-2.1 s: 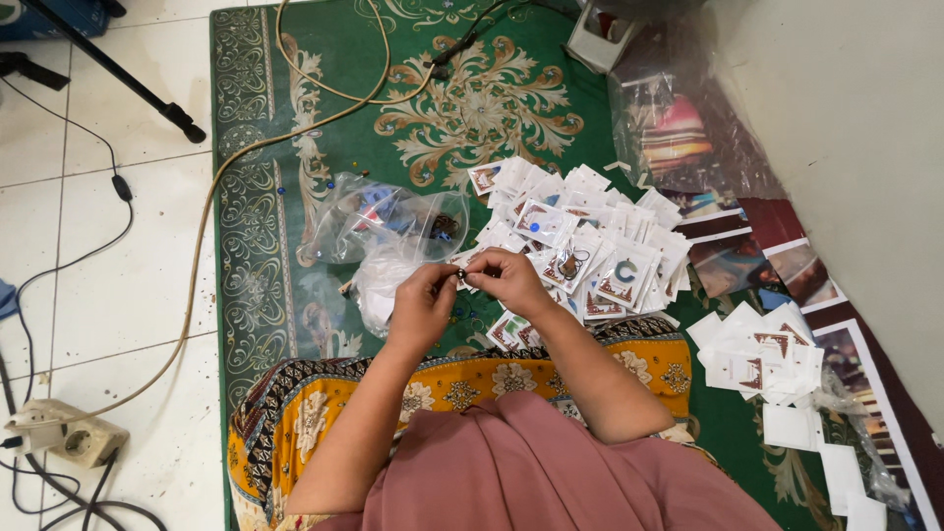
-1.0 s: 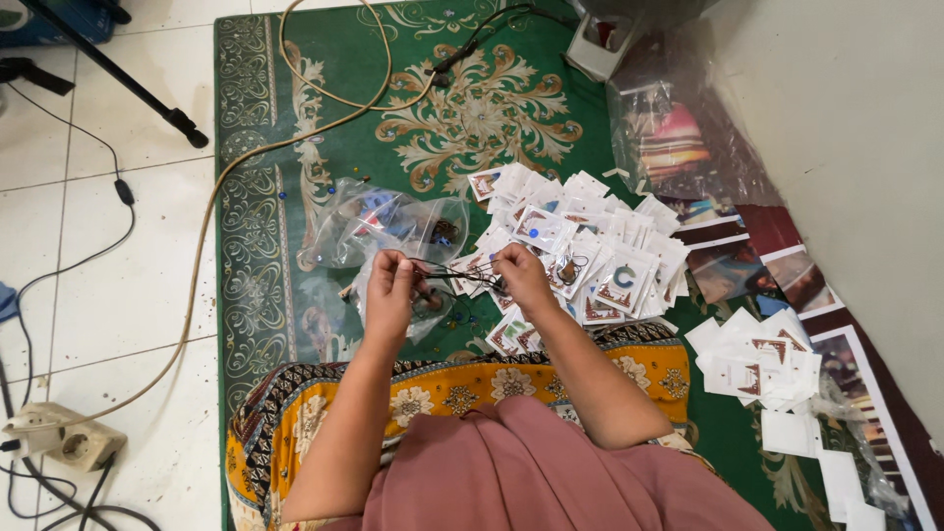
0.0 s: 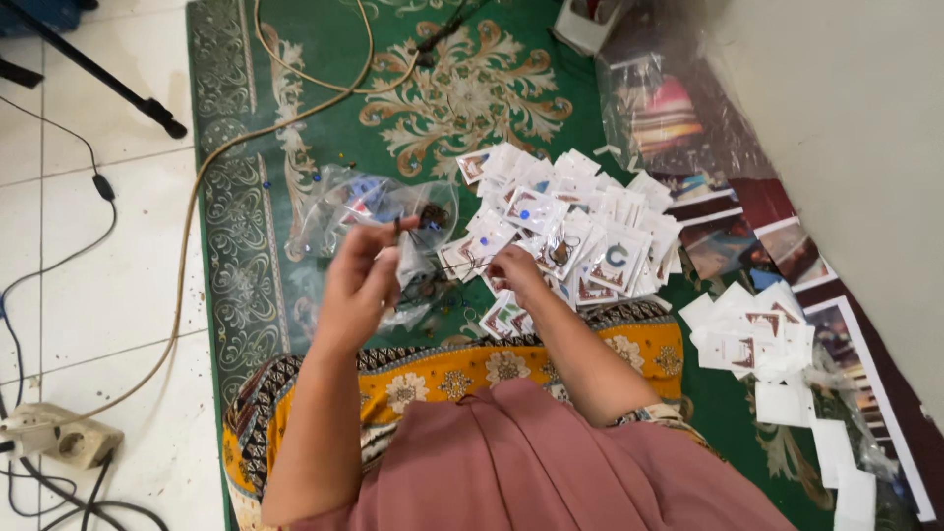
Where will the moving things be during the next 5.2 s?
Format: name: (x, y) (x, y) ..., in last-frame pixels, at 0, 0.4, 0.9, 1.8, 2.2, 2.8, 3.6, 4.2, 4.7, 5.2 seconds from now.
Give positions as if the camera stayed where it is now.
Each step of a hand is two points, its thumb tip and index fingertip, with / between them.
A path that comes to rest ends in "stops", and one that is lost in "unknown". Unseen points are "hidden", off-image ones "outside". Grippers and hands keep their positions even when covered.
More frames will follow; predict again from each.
brown pendant necklace with black cord: (479, 268) (455, 268) (438, 266) (464, 262) (462, 259) (432, 295) (464, 258) (492, 258) (486, 264) (499, 263)
tangled bunch of black cord necklaces: (419, 289) (417, 290) (415, 291) (413, 297) (424, 292) (406, 301) (393, 308) (384, 313) stops
left hand: (390, 250)/(389, 246) (445, 268)/(445, 267) (378, 255)/(382, 256) (407, 291)/(409, 283) (446, 292)/(447, 269) (401, 289)/(401, 283) (410, 285)/(404, 279) (463, 268)/(463, 259) (477, 271)/(484, 264) (500, 282)/(500, 266)
right hand: (493, 262)/(496, 258) (457, 273)/(449, 251) (456, 272)/(453, 275) (486, 249)/(485, 245) (457, 257)/(453, 249) (428, 301)/(431, 299) (473, 256)/(463, 262) (498, 269)/(499, 264) (507, 276)/(494, 267) (497, 263)/(491, 248)

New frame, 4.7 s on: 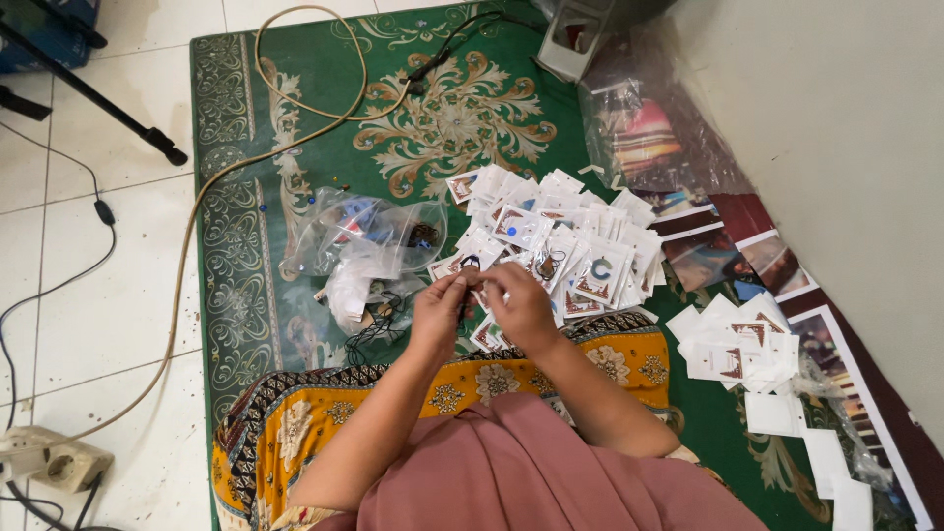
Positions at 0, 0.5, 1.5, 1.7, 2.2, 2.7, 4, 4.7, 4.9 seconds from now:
brown pendant necklace with black cord: (470, 273) (483, 272) (479, 274) (488, 272) (481, 274) (491, 268) (509, 255) (503, 264) (499, 269)
clear packet with white printed card: (447, 270) (447, 270) (447, 270) (447, 270) (452, 271) (456, 272) (477, 302) (480, 301) (485, 317)
left hand: (463, 280)/(469, 273) (485, 290)/(484, 275) (466, 278)/(469, 269) (473, 291)/(474, 283) (474, 268)/(470, 259) (452, 280)/(456, 279) (462, 279)/(461, 276) (478, 275)/(485, 287) (469, 278)/(481, 291)
right hand: (490, 283)/(478, 275) (481, 272)/(475, 258) (484, 277)/(480, 260) (491, 270)/(492, 254) (481, 278)/(483, 271) (492, 271)/(497, 260) (509, 259)/(505, 244) (499, 284)/(502, 282) (495, 287)/(497, 286)

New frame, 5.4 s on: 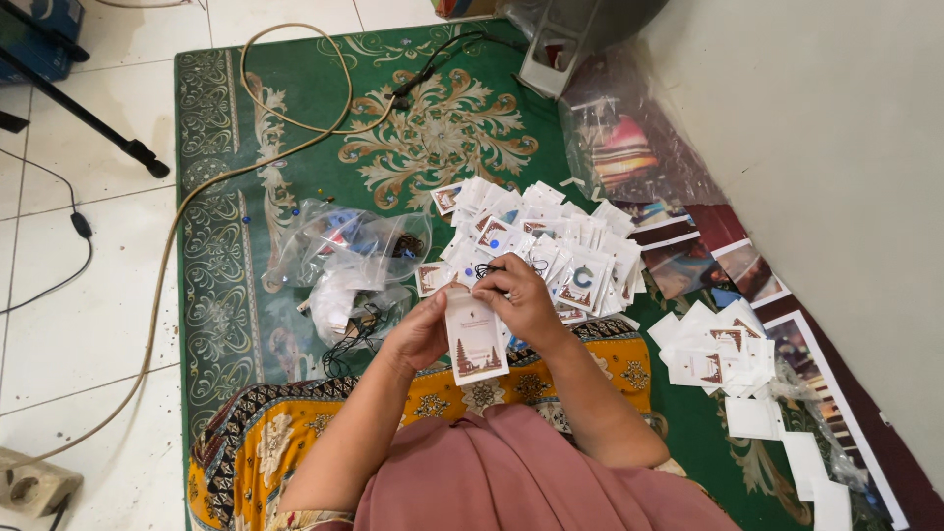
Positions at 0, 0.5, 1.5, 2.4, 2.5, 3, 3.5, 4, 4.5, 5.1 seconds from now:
brown pendant necklace with black cord: (485, 271) (487, 275) hidden (501, 320) (504, 323) (514, 329) (519, 327) (504, 284) (507, 252) (491, 273)
clear packet with white printed card: (475, 335) (460, 329) (464, 328) (454, 331) (453, 332) (460, 326) (469, 323) (465, 318) stops
left hand: (445, 294)/(466, 295) (448, 291)/(469, 295) (449, 289)/(471, 279) (455, 295)/(473, 287) (456, 296)/(473, 288) (461, 298)/(481, 284) (469, 291)/(494, 284) (454, 287)/(475, 282) (450, 290)/(473, 286) (453, 296)/(475, 289)
right hand: (477, 291)/(476, 290) (478, 292)/(478, 292) (472, 288)/(473, 289) (480, 305)/(474, 308) (480, 309)/(474, 311) (482, 320)/(473, 321) (487, 312)/(481, 316) (477, 293)/(470, 294) (513, 270)/(501, 239) (496, 281)/(491, 259)

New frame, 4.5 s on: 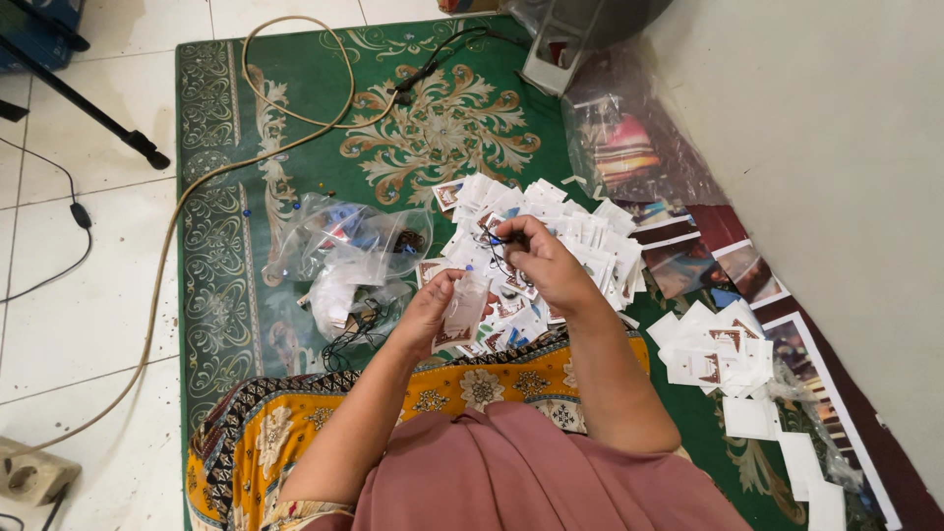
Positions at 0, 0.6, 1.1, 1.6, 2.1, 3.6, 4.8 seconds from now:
brown pendant necklace with black cord: (506, 245) (490, 265) (482, 284) (479, 281) (477, 286) (463, 309) (477, 294)
clear packet with white printed card: (462, 311) (459, 311) (468, 315) (462, 315) (460, 314) (463, 312) (477, 298)
left hand: (448, 281)/(471, 279) (452, 287)/(474, 282) (464, 301)/(479, 282) (454, 288)/(474, 280) (454, 286)/(474, 274) (449, 276)/(473, 275) (456, 253)/(487, 263)
right hand: (512, 263)/(500, 232) (495, 273)/(490, 251) (483, 291)/(468, 275) (480, 286)/(471, 273) (482, 289)/(474, 279) (489, 269)/(483, 260) (472, 272)/(487, 272)

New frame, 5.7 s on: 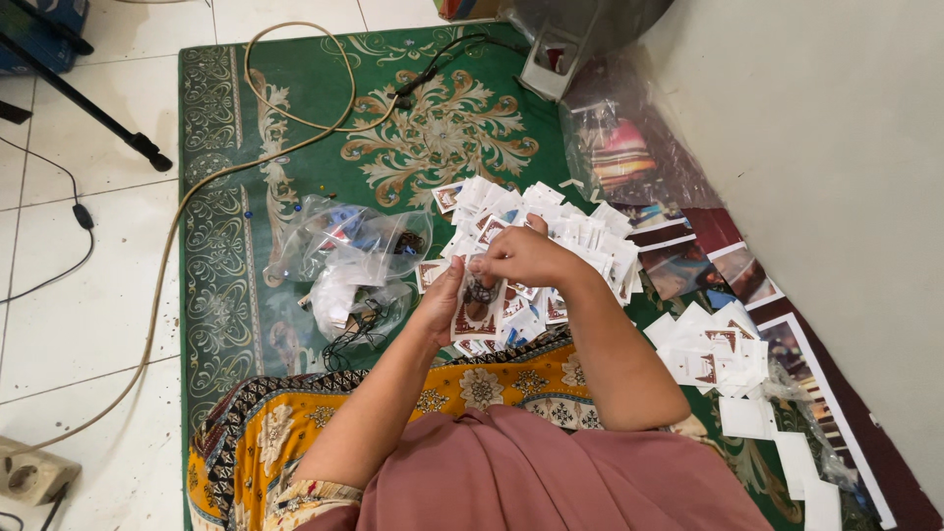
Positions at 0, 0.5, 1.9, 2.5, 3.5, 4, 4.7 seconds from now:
brown pendant necklace with black cord: (478, 298) (481, 308) (482, 326) (464, 328) (474, 321) (471, 318) (559, 235)
clear packet with white printed card: (478, 302) (481, 314) (482, 329) (462, 330) (475, 322) (471, 314) (564, 233)
left hand: (459, 259)/(486, 263) (469, 256)/(495, 269) (471, 278)/(490, 283) (443, 280)/(470, 286) (440, 278)/(461, 281) (465, 283)/(461, 291) (411, 267)/(425, 267)
right hand: (475, 268)/(485, 283) (464, 290)/(479, 302) (482, 304)/(489, 307) (460, 298)/(464, 298) (466, 287)/(474, 272) (459, 289)/(472, 287) (590, 236)/(597, 232)

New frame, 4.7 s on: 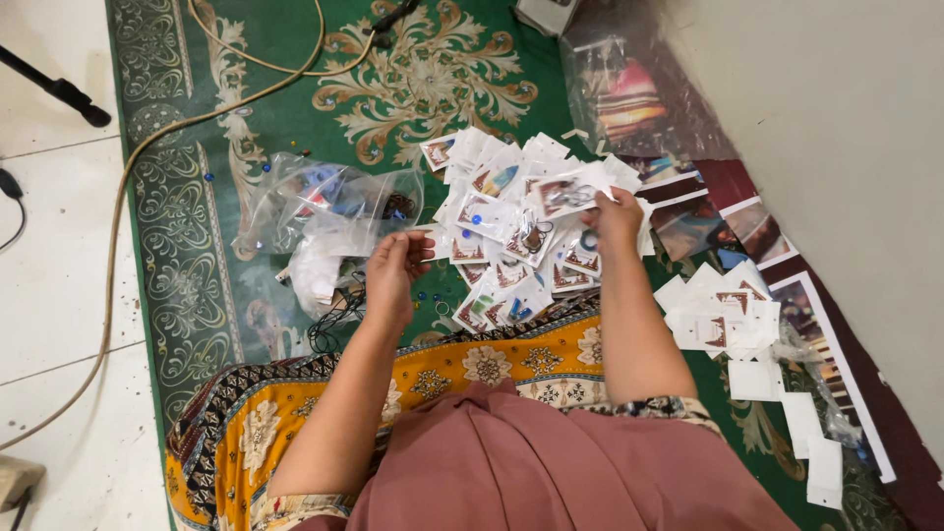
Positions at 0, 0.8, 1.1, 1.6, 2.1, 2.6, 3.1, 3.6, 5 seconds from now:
clear packet with white printed card: (434, 240) (434, 240) (434, 240) (434, 240) (434, 240) (434, 240) (437, 237) (464, 238) (473, 276)
small ring: (441, 307) hidden hidden (443, 255) (461, 257) (472, 231) (491, 216) (499, 219) (488, 241)
left hand: (402, 237)/(419, 236) (402, 241)/(414, 239) (406, 242)/(418, 241) (445, 263)/(442, 249) (460, 262)/(460, 262) (452, 247)/(454, 244) (437, 254)/(419, 219) (462, 244)/(447, 219) (454, 232)/(492, 246)
right hand: (601, 195)/(608, 190) (409, 309)/(412, 309) (417, 309)/(423, 296) (455, 258)/(448, 244) (465, 257)/(462, 243) (477, 235)/(471, 227) (488, 228)/(490, 213) (496, 221)/(495, 206) (487, 238)/(490, 236)

